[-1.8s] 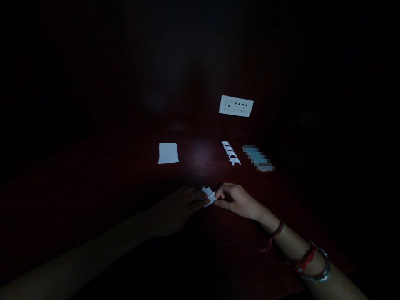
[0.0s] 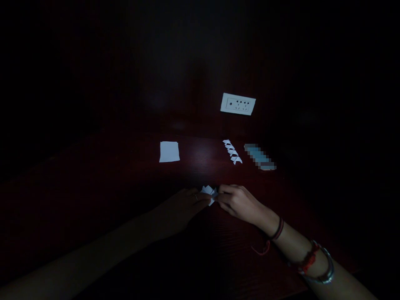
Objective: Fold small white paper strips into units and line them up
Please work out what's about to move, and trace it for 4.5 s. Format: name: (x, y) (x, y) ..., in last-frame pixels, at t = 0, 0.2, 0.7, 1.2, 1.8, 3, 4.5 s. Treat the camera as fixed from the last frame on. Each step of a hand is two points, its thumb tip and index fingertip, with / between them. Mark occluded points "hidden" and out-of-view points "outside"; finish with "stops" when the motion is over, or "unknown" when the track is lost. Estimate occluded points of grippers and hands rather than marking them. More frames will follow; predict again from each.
small folded white paper unit: (210, 195) (209, 195) (209, 196) (210, 196) (213, 200) (211, 206) (212, 201)
left hand: (194, 209)/(213, 202) (194, 209)/(213, 202) (196, 209)/(213, 203) (191, 209)/(212, 203) (194, 204)/(209, 197) (205, 213)/(211, 199) (202, 211)/(213, 204)
right hand: (220, 201)/(216, 203) (222, 203)/(216, 205) (222, 202)/(213, 204) (228, 202)/(221, 203) (226, 196)/(217, 190) (224, 205)/(213, 195) (221, 206)/(214, 204)

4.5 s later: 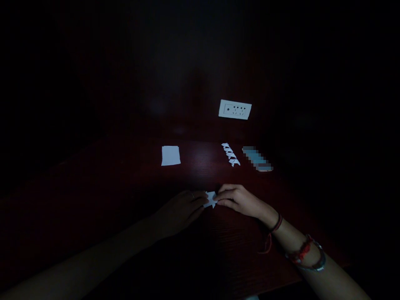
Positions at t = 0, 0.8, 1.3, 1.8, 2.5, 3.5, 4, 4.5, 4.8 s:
small folded white paper unit: (211, 199) (210, 196) (208, 195) (209, 195) (209, 190) (211, 191) (211, 192) stops
left hand: (202, 209)/(212, 203) (199, 205)/(212, 199) (199, 205)/(212, 201) (198, 204)/(210, 197) (198, 206)/(213, 200) (198, 205)/(213, 199) (196, 206)/(212, 201) (195, 205)/(212, 201) (194, 204)/(214, 200)
right hand: (220, 204)/(213, 202) (217, 208)/(213, 203) (213, 199)/(210, 201) (212, 196)/(213, 200) (213, 194)/(214, 197) (221, 203)/(212, 201) (217, 206)/(213, 204) (224, 199)/(217, 194) (220, 198)/(215, 196)

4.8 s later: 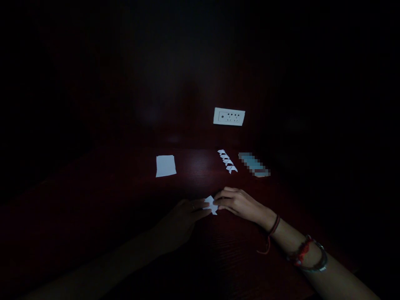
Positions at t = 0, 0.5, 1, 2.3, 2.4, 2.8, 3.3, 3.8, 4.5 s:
right hand: (219, 210)/(214, 207) (216, 207)/(216, 207) (213, 205)/(214, 205) (224, 214)/(215, 214) (225, 214)/(217, 214) (227, 205)/(219, 205) (216, 202)/(211, 197) (216, 202)/(212, 202) (220, 203)/(215, 207)

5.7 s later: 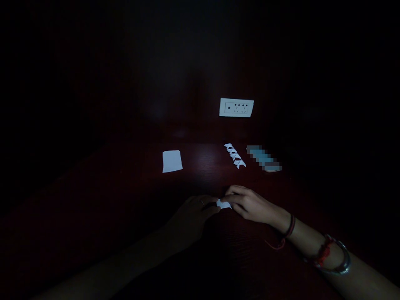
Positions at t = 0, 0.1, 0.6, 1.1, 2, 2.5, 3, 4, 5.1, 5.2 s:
small folded white paper unit: (223, 203) (224, 204) (224, 204) (224, 205) (225, 205) (223, 201) (228, 183) (229, 193) (244, 171) (243, 169)
left hand: (205, 216)/(222, 210) (205, 216)/(223, 210) (205, 215)/(225, 209) (207, 215)/(222, 209) (205, 214)/(222, 210) (202, 214)/(220, 200) (201, 207)/(213, 192) (197, 202)/(207, 192) (222, 182)/(230, 173) (223, 181)/(231, 172)
right hand: (234, 203)/(221, 203) (234, 204)/(220, 203) (231, 205)/(222, 203) (233, 202)/(226, 205) (239, 203)/(232, 206) (231, 209)/(222, 193) (233, 190)/(230, 180) (238, 187)/(222, 177) (249, 173)/(245, 168) (248, 172)/(244, 167)

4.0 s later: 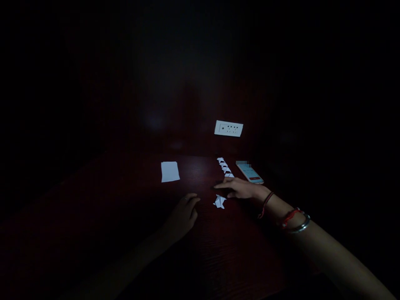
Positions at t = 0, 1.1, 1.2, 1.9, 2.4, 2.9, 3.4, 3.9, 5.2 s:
small folded white paper unit: (219, 202) (232, 183) stops
white printed paper strip: (170, 172) (170, 172) (170, 172) (170, 172) (170, 172) (167, 172) (181, 174) (199, 197) (208, 219)
left hand: (193, 208)/(202, 200) (214, 193)/(221, 185) (215, 191)/(222, 184) (212, 190)/(219, 184) (142, 180)/(147, 173) (144, 183)/(150, 177) (145, 180)/(152, 170) (184, 211)/(191, 206) (189, 217)/(198, 210)
right hand: (227, 196)/(215, 188) (236, 186)/(233, 181) (236, 185)/(232, 180) (236, 183)/(232, 176) (185, 178)/(183, 172) (170, 178)/(169, 180) (192, 169)/(191, 169) (214, 193)/(211, 185) (209, 197)/(208, 187)

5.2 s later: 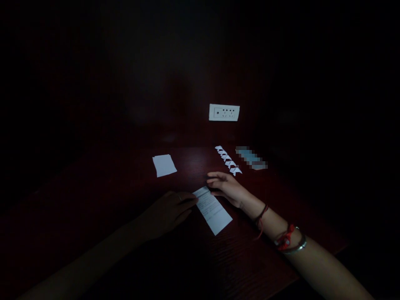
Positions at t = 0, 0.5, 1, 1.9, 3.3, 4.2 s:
left hand: (190, 211)/(200, 202) (188, 211)/(199, 202) (189, 210)/(200, 202) (188, 210)/(200, 202) (182, 210)/(199, 201) (181, 210)/(198, 200)
right hand: (210, 186)/(208, 176) (209, 195)/(206, 184) (209, 190)/(206, 180) (207, 194)/(204, 189) (206, 204)/(200, 206) (204, 204)/(200, 208)

